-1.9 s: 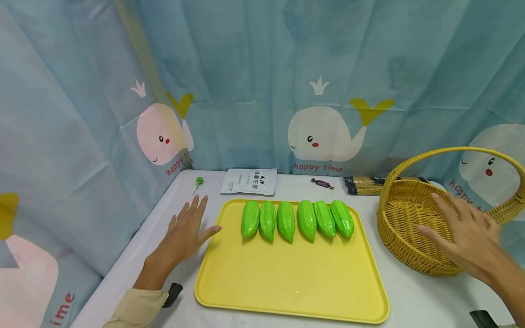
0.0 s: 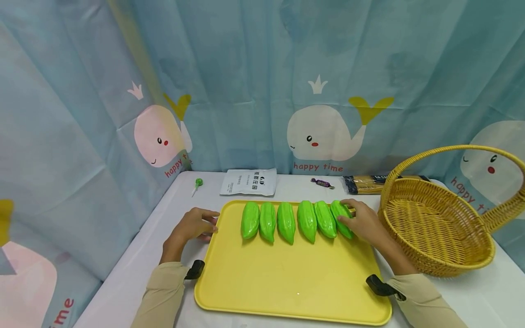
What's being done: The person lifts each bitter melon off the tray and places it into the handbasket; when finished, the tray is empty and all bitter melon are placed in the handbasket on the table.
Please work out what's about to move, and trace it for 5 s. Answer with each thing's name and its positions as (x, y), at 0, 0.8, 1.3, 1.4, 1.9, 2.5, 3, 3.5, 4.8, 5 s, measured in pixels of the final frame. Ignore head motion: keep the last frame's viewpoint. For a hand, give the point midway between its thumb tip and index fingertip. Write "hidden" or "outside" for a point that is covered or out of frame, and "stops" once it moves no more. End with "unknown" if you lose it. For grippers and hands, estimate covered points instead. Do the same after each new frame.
green bitter melon: (342, 220) (367, 224) (415, 217) (422, 212) (424, 194) (409, 198) (399, 207) stops
right hand: (335, 211) (364, 210) (416, 200) (423, 194) (427, 179) (412, 187) (402, 198) (402, 201) (405, 198) (387, 202)

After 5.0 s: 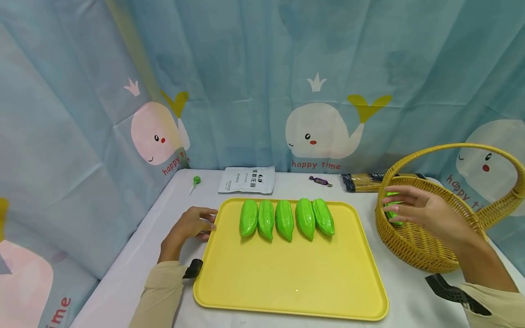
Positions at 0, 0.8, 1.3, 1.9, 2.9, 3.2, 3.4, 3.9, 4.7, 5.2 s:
green bitter melon: (323, 217) (323, 217) (323, 217) (325, 219) (375, 219) (402, 215) (417, 210) (423, 198) (414, 206) (415, 210)
right hand: (385, 200) (328, 211) (320, 207) (321, 208) (373, 204) (403, 199) (418, 195) (426, 185) (417, 197) (419, 200)

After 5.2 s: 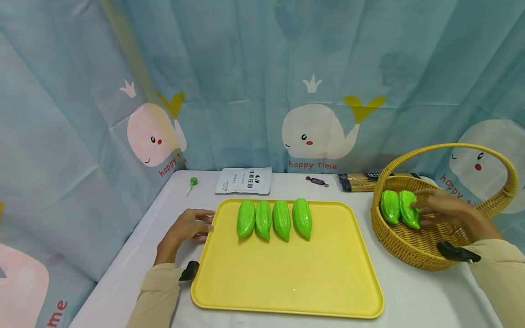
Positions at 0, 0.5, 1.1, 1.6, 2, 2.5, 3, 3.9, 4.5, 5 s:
green bitter melon: (303, 219) (303, 219) (303, 219) (303, 219) (303, 219) (303, 219) (302, 219) (305, 228) (315, 222) (347, 207)
right hand: (413, 199) (420, 193) (394, 195) (343, 202) (313, 204) (303, 209) (298, 217) (299, 221) (308, 210) (342, 194)

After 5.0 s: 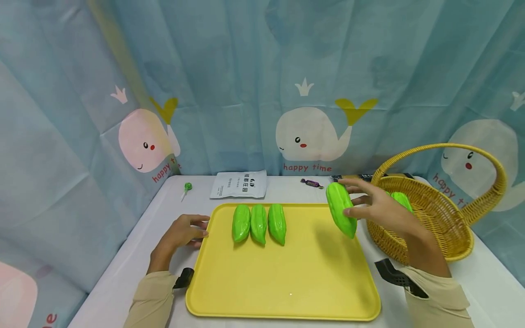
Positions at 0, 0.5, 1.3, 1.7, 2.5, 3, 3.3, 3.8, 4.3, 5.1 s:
green bitter melon: (341, 209) (388, 203) (429, 194) (426, 197) (423, 205) (424, 213) stops
right hand: (336, 196) (389, 189) (429, 179) (429, 181) (424, 192) (426, 193) (427, 191) (413, 191) (375, 202) (301, 213)

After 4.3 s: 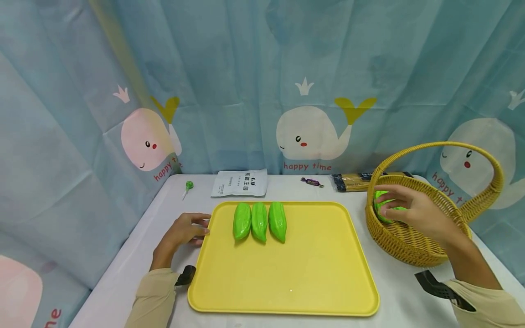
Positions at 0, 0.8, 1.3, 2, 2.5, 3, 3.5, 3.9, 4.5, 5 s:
green bitter melon: (277, 221) (277, 221) (277, 221) (279, 225) (281, 235) (289, 231) (319, 217) (353, 208) (385, 207) (399, 211)
right hand: (374, 200) (301, 211) (281, 217) (275, 223) (273, 227) (280, 218) (312, 204) (347, 193) (390, 194) (402, 196)

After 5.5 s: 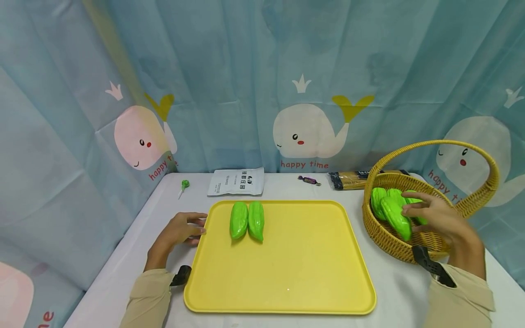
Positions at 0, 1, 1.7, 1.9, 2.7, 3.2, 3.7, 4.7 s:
green bitter melon: (396, 218) (387, 224) stops
right hand: (400, 203) (391, 200) (352, 195) (338, 197) (291, 216) (272, 223) (254, 218) (250, 217)

